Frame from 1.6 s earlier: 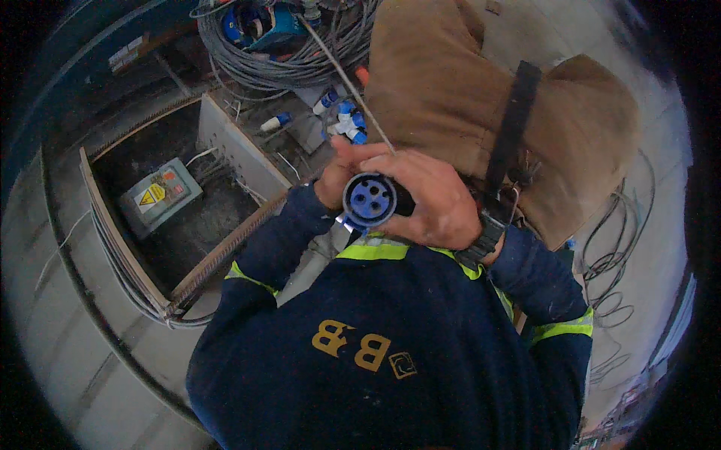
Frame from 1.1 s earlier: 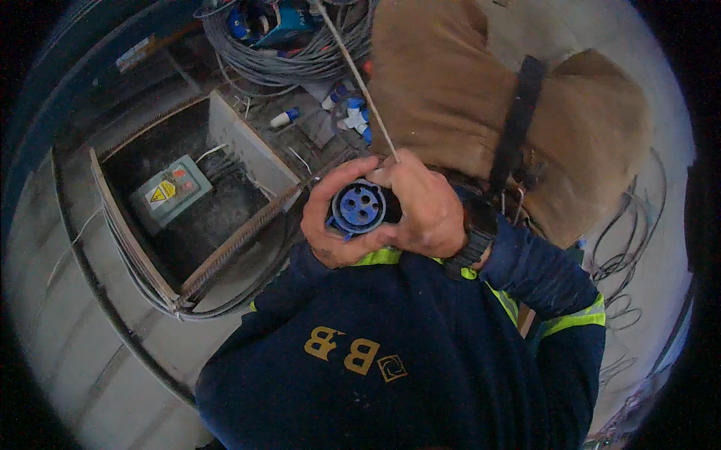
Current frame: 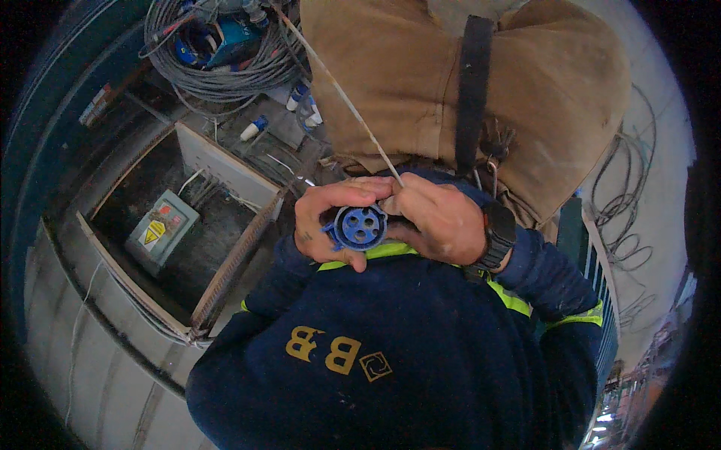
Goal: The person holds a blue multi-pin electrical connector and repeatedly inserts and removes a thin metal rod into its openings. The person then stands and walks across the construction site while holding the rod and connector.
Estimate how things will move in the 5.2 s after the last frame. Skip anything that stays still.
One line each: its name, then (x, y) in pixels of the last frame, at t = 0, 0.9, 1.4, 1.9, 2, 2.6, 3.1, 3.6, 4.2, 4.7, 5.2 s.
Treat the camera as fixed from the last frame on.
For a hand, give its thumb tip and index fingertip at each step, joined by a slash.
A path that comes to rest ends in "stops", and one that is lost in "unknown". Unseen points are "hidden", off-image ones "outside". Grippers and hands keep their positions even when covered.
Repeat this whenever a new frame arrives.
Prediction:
blue multi-pin electrical connector: (358, 226) (346, 222) (352, 224) (354, 221) (360, 223) (365, 229) (359, 219) (369, 218) (358, 229) (384, 189) (417, 168)
thin metal rod: (345, 99) (320, 104) (335, 100) (353, 89) (392, 77) (480, 169) (489, 266) (482, 267) (455, 303) (489, 218) (491, 173)
left hand: (356, 280)/(368, 197) (342, 275)/(351, 193) (352, 276)/(360, 194) (356, 274)/(361, 193) (360, 273)/(365, 193) (374, 277)/(365, 179) (371, 272)/(362, 169) (386, 267)/(395, 189) (381, 268)/(384, 198) (393, 225)/(408, 166) (423, 211)/(426, 147)
right hand: (391, 237)/(387, 210) (381, 238)/(377, 210) (386, 234)/(384, 209) (397, 211)/(388, 187) (418, 188)/(408, 158) (551, 220)/(536, 189) (589, 316)/(576, 292) (577, 340)/(572, 306) (560, 356)/(567, 311) (557, 277)/(553, 248) (553, 193)/(532, 200)

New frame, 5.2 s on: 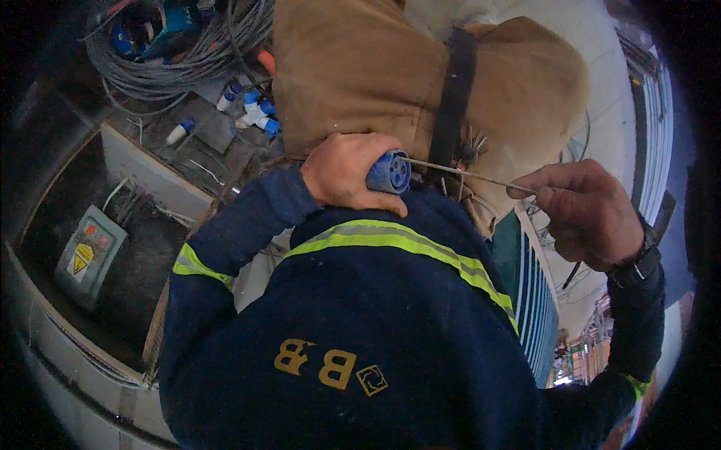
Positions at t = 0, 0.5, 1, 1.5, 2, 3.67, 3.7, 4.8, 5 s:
blue multi-pin electrical connector: (388, 172) (388, 182) (394, 198) (392, 194) stops
thin metal rod: (484, 179) (472, 195) (485, 202) (480, 202) (481, 194) (480, 178) (481, 178) (479, 182) (490, 176)
left hand: (394, 215)/(398, 150) (393, 217)/(403, 160) (397, 228)/(407, 169) (393, 223)/(403, 166) (395, 221)/(404, 164) (398, 222)/(405, 165) (399, 221)/(406, 164) (396, 216)/(409, 159) (391, 215)/(421, 167)
right hand: (543, 196)/(520, 202) (540, 234)/(511, 196) (554, 222)/(520, 200) (539, 222)/(515, 207) (536, 214)/(509, 196) (541, 190)/(508, 188) (540, 191)/(508, 189) (527, 188)/(521, 187) (526, 183)/(519, 176)

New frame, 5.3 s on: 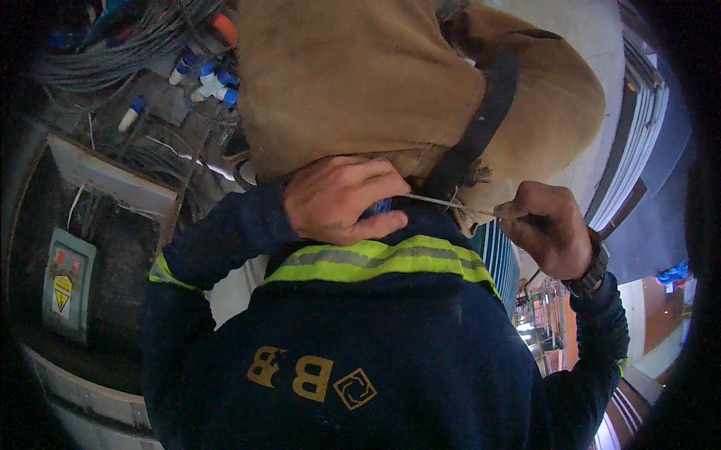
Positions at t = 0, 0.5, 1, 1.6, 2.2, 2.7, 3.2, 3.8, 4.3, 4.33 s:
thin metal rod: (473, 209) (484, 210) (486, 213) (475, 216) (490, 210) (474, 201) (477, 197) (475, 188) (473, 200) (473, 200)
left hand: (392, 221)/(407, 191) (407, 207)/(400, 202) (407, 205)/(400, 200) (402, 209)/(398, 205) (404, 208)/(400, 206) (403, 206)/(400, 201) (402, 201)/(422, 164) (400, 204)/(426, 168) stops
right hand: (510, 225)/(510, 219) (517, 217)/(507, 210) (544, 213)/(526, 226) (507, 232)/(491, 226) (525, 205)/(512, 208) (518, 215)/(500, 206) (520, 214)/(500, 216) (524, 205)/(500, 199) (519, 213)/(496, 203) (519, 212)/(495, 201)

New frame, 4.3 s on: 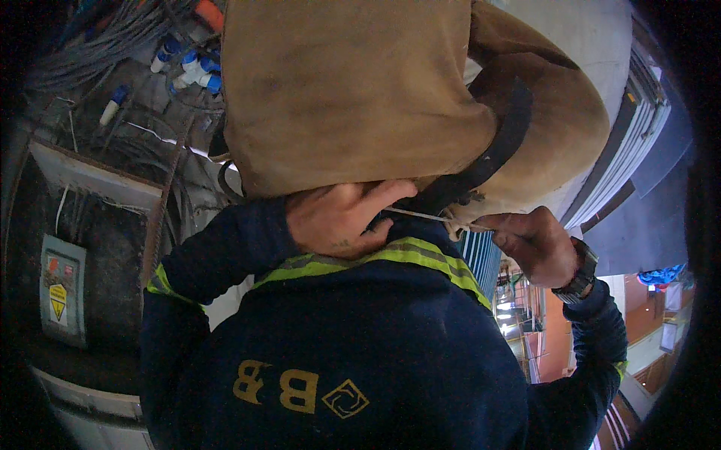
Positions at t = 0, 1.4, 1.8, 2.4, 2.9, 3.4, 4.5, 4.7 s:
blue multi-pin electrical connector: hidden hidden hidden (343, 227) (317, 216) (331, 179) (337, 178) (336, 176)
thin metal rod: (456, 222) (453, 219) (456, 216) (436, 243) (408, 260) (425, 231) (434, 241) (432, 238)
left hand: (385, 224)/(413, 192) (382, 224)/(409, 194) (382, 220)/(409, 188) (327, 252)/(333, 201) (299, 220)/(317, 216) (313, 177)/(330, 195) (322, 174)/(337, 198) (320, 173)/(334, 194)
right hand: (499, 238)/(477, 226) (501, 228)/(473, 202) (503, 228)/(476, 235) (497, 272)/(472, 248) (458, 287)/(442, 268) (460, 253)/(442, 241) (472, 267)/(452, 249) (470, 259)/(453, 242)

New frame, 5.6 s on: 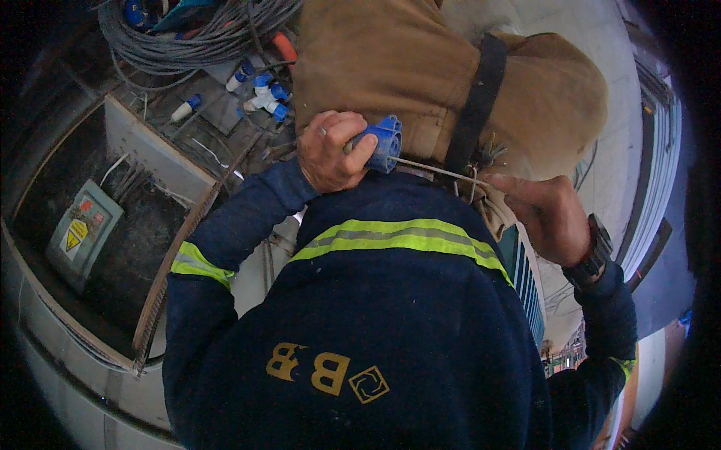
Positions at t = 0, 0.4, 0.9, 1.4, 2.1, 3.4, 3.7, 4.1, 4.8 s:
left hand: (364, 155)/(376, 143) (361, 155)/(373, 142) (360, 154)/(370, 140) (359, 153)/(370, 141) (359, 156)/(368, 140) (369, 151)/(374, 137) (366, 151)/(370, 137) (364, 151)/(368, 136) (360, 150)/(364, 134)
right hand: (514, 198)/(493, 181) (509, 200)/(486, 179) (503, 197)/(483, 178) (506, 206)/(483, 173) (505, 197)/(482, 184) (515, 197)/(494, 185) (518, 215)/(489, 180) (511, 204)/(487, 176) (514, 206)/(481, 174)

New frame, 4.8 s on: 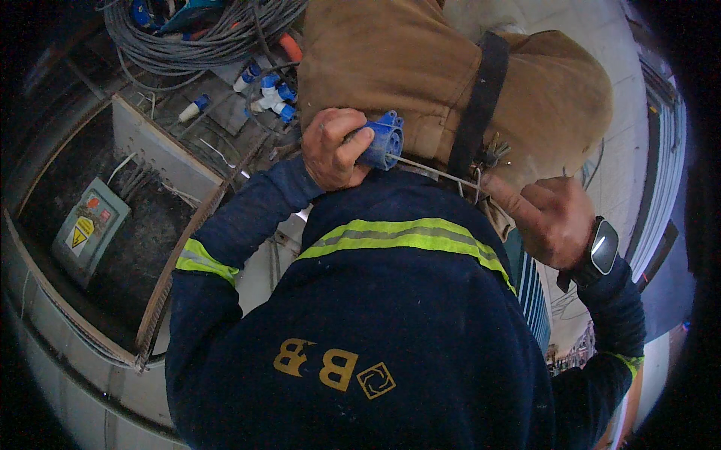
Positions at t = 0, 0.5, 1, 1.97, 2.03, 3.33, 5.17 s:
blue multi-pin electrical connector: (381, 141) (379, 141) (378, 139) (375, 146) (375, 146) (361, 166) (340, 168)
thin metal rod: (462, 181) (466, 177) (461, 174) (455, 182) (456, 182) (498, 184) (474, 225)
left hand: (368, 152)/(371, 136) (369, 150)/(370, 135) (367, 152)/(369, 134) (366, 158)/(367, 139) (367, 156)/(367, 136) (352, 206)/(368, 136) (337, 204)/(349, 143)
right hand: (521, 210)/(489, 178) (510, 199)/(489, 182) (514, 204)/(488, 174) (515, 217)/(481, 176) (518, 217)/(482, 175) (568, 232)/(573, 185) (562, 241)/(570, 230)

